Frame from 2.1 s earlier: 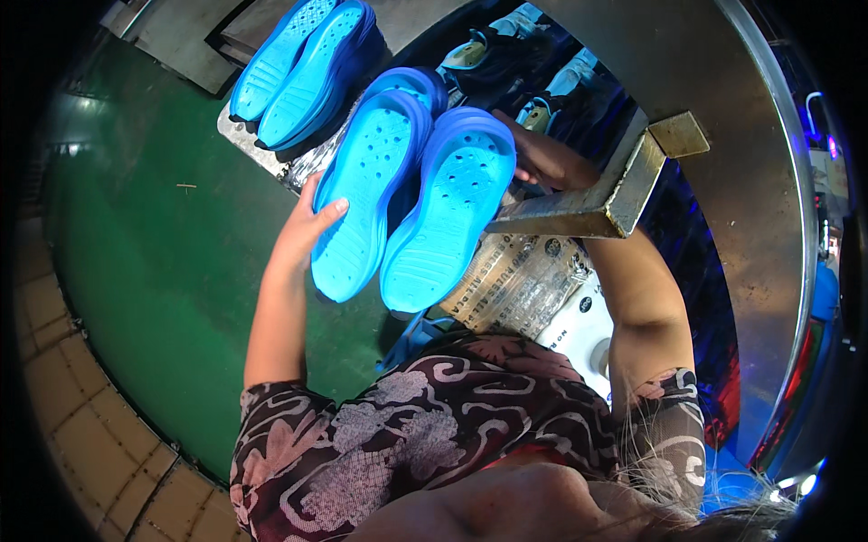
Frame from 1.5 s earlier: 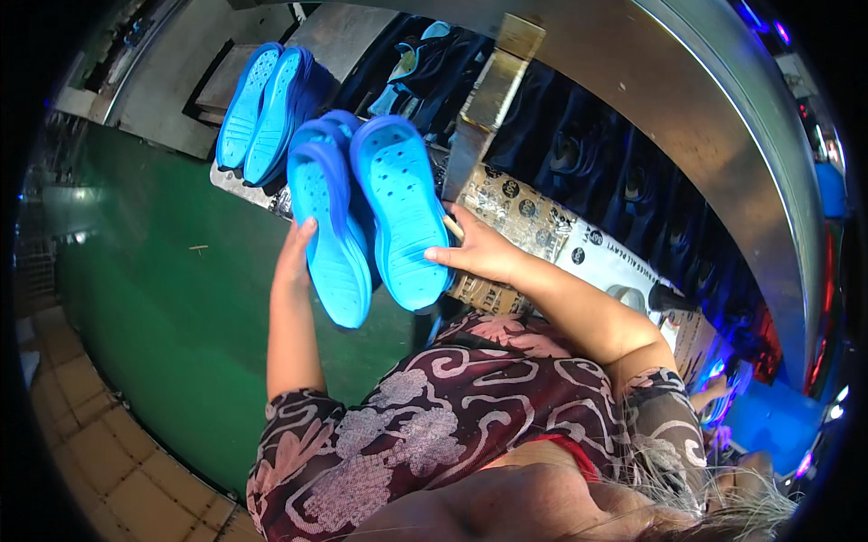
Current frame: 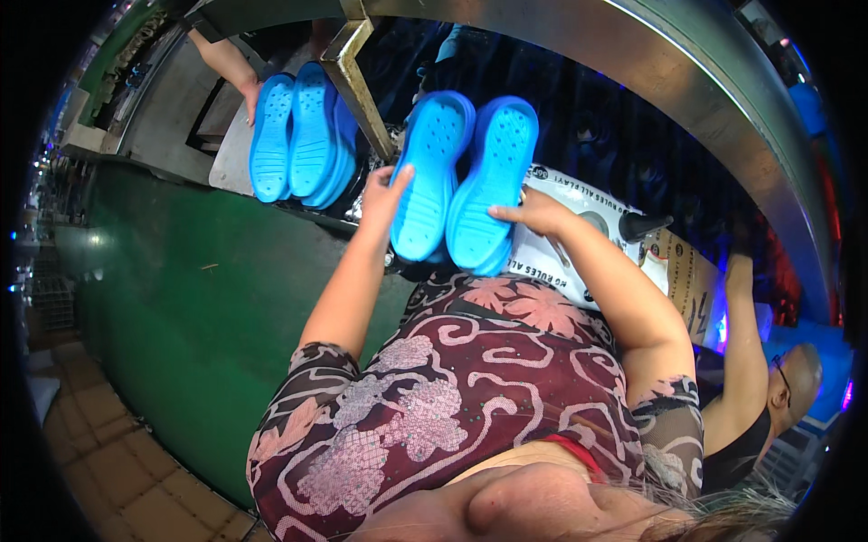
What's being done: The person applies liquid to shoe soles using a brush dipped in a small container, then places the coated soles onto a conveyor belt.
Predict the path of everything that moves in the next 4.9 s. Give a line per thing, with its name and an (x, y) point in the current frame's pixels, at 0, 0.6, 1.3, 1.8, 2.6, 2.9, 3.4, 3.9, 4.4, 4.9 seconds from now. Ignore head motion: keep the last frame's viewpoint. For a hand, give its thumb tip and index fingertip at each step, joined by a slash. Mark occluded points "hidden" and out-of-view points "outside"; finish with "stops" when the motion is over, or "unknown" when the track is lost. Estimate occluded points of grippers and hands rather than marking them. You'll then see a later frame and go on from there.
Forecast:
stack of blue shoe soles: (431, 179) (425, 162) stops
wooden-handled brush: hidden hidden (635, 267) (612, 240) (643, 291) (641, 288) (642, 292) (641, 303) (633, 306) (638, 300)
blue shoe sole: (491, 183) (470, 171) (462, 172) (497, 220) (582, 149) (581, 140) (572, 146) (541, 151) (542, 148) (550, 146)
blue shoe sole: (429, 176) (550, 216) stops
left hand: (409, 169)/(397, 169) (380, 238)/(359, 218) (429, 185)/(428, 174) (467, 299)/(467, 265) (583, 231)/(577, 197) (585, 233)/(584, 201) (579, 237)/(579, 208) (575, 248)/(582, 224) stops
right hand: (492, 213)/(499, 191) (542, 194)/(535, 182) (644, 258)/(629, 258) (603, 231)/(602, 234) (651, 281)/(635, 279) (641, 274)/(632, 277) (640, 277)/(636, 281) (635, 289)/(630, 290) (628, 290)/(621, 293) (636, 282)/(626, 286)

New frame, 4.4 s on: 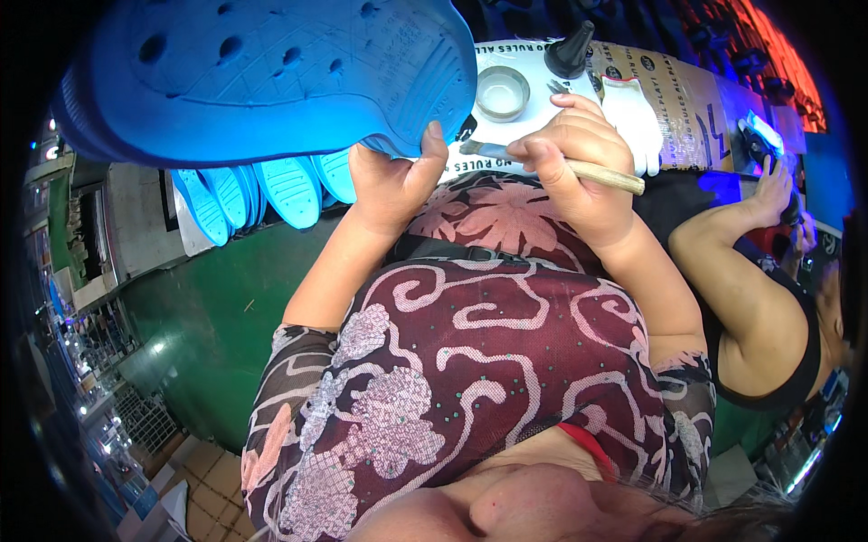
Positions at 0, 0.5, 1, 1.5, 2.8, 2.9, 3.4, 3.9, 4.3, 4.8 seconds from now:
wooden-handled brush: (552, 164) (553, 153) (559, 154) (568, 153) (673, 135) (667, 135) (679, 142) (674, 186) (672, 187) (617, 133)
blue shoe sole: (298, 70) (300, 63) (316, 53) (308, 62) (429, 87) (424, 88) (425, 57) (793, 85) hidden hidden
left hand: (435, 129)/(412, 97) (435, 127)/(411, 93) (434, 131)/(405, 95) (426, 132)/(396, 97) (419, 123)/(435, 119) (413, 125)/(429, 121) (391, 123)/(419, 111) (782, 73)/(772, 76) unknown
right hand: (523, 148)/(529, 154) (529, 130)/(528, 141) (539, 128)/(537, 144) (552, 125)/(547, 140) (715, 126)/(677, 122) (706, 126)/(670, 124) (684, 119)/(659, 122) (686, 169)/(663, 173) (685, 172)/(661, 174) (618, 109)/(591, 125)

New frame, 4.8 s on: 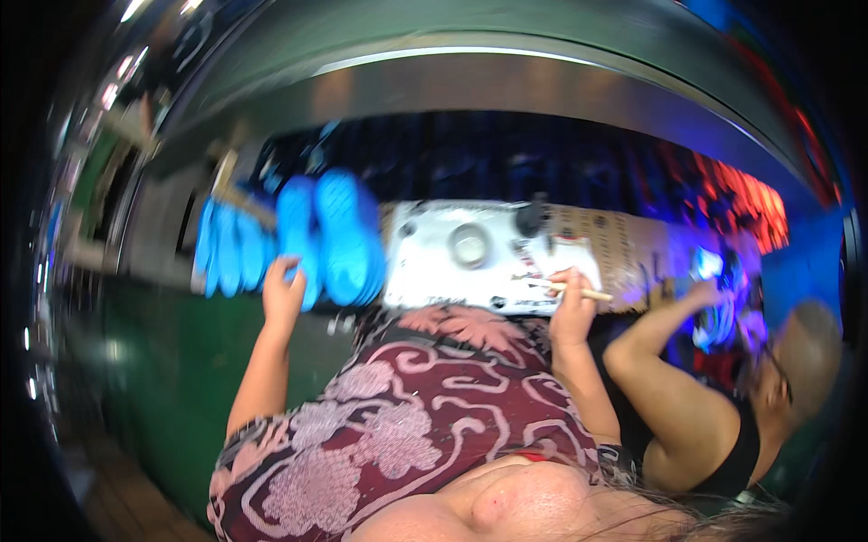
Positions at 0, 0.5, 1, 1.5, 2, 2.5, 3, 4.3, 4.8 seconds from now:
wooden-handled brush: (572, 289) (527, 270) (515, 261) (470, 286) (464, 289) (470, 287) (467, 284) (578, 334) (527, 281)
blue shoe sole: (298, 237) (293, 246) (293, 252) (352, 207) (366, 209) (355, 210) (335, 231) hidden hidden
blue shoe sole: (346, 234) (346, 234) (346, 234) (346, 234) (346, 234) (346, 234) hidden hidden (329, 230)
left hand: (299, 273)/(297, 260) (291, 274)/(281, 264) (295, 280)/(308, 274) (393, 266)/(385, 244) (398, 269)/(391, 247) (397, 270)/(389, 248) (399, 266)/(395, 247) (696, 155)/(700, 121) (311, 264)/(301, 235)
right hand: (575, 270)/(554, 282) (542, 249)/(525, 262) (528, 238)/(512, 254) (459, 274)/(460, 282) (448, 278)/(456, 282) (453, 279)/(461, 283) (456, 271)/(460, 279) (586, 317)/(567, 322) (534, 261)/(516, 276)

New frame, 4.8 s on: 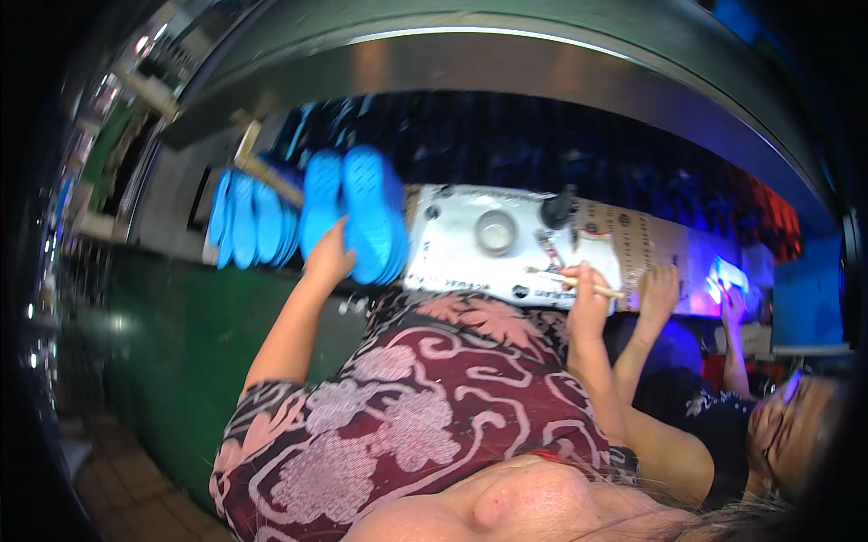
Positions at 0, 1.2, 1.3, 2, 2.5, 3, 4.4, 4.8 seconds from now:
wooden-handled brush: (576, 282) (536, 296) (544, 298) (531, 298) (540, 289) (534, 283) (611, 334) (579, 316)
blue shoe sole: (369, 214) (422, 165) (420, 164) (417, 168) (382, 182) (399, 169) hidden hidden
left hand: (351, 250)/(340, 219) (466, 255)/(449, 215) (466, 252)/(451, 213) (464, 249)/(447, 212) (463, 249)/(449, 217) (460, 235)/(437, 201) (773, 91)/(763, 91) (405, 155)/(404, 135)
right hand: (585, 264)/(566, 275) (527, 279)/(526, 287) (534, 279)/(534, 288) (519, 286)/(521, 290) (526, 274)/(527, 282) (532, 263)/(527, 274) (608, 319)/(602, 329) (581, 298)/(566, 302)

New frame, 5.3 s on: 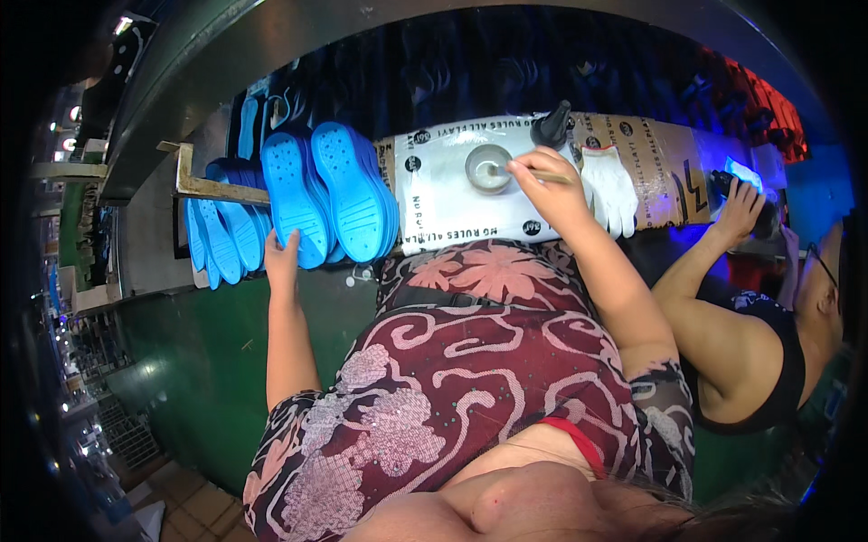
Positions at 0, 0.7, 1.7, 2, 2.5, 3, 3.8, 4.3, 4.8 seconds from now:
wooden-handled brush: (532, 172) (537, 164) (542, 222) (539, 225) (528, 232) (549, 229) (651, 266) (624, 248) (563, 203)
blue shoe sole: (294, 199) (294, 184) (404, 131) (392, 132) (388, 147) (394, 151) hidden hidden hidden
left hand: (295, 233)/(285, 231) (345, 230)/(327, 208) (439, 202)/(427, 180) (436, 205)/(422, 181) (441, 204)/(432, 178) (442, 200)/(439, 178) unknown
right hand: (517, 168)/(520, 171) (520, 157)/(520, 162) (527, 205)/(529, 213) (521, 211)/(527, 214) (508, 218)/(517, 223) (533, 209)/(539, 219) (654, 246)/(643, 255) (626, 228)/(613, 236) (569, 180)/(552, 198)

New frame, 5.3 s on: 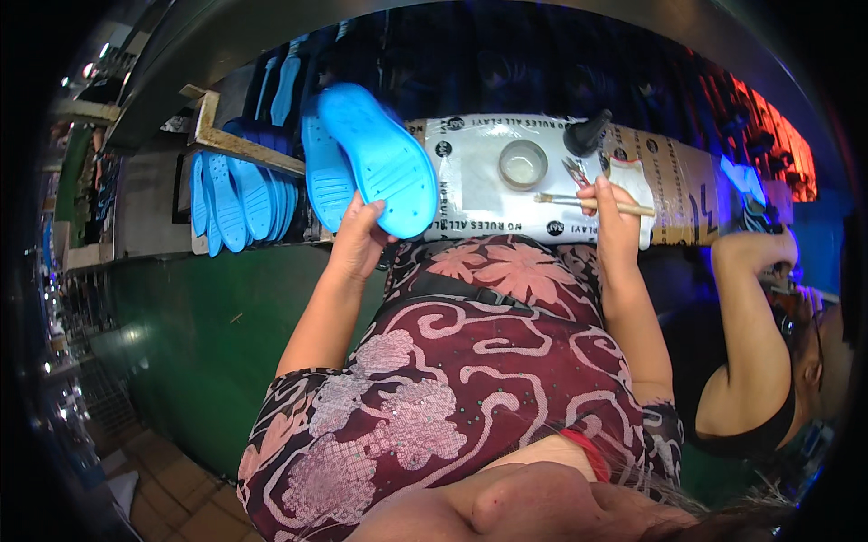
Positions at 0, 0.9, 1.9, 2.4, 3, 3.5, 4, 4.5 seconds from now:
wooden-handled brush: (594, 203) (579, 236) (580, 234) (588, 247) (665, 273) (643, 272) (623, 241) (546, 175)
blue shoe sole: (378, 159) (478, 109) (427, 107) (437, 102) (793, 254) hidden hidden hidden
left hand: (386, 200)/(387, 182) (485, 195)/(464, 153) (484, 184)/(450, 133) (483, 181)/(447, 129) (668, 199)/(674, 150) (770, 93)/(750, 50) (305, 189)/(284, 177) (299, 202)/(290, 197)
right hand: (600, 181)/(583, 195) (566, 217)/(569, 225) (568, 212)/(559, 222) (574, 224)/(575, 232) (665, 253)/(652, 259) (645, 252)/(632, 258) (625, 219)/(602, 226) (536, 159)/(537, 168)

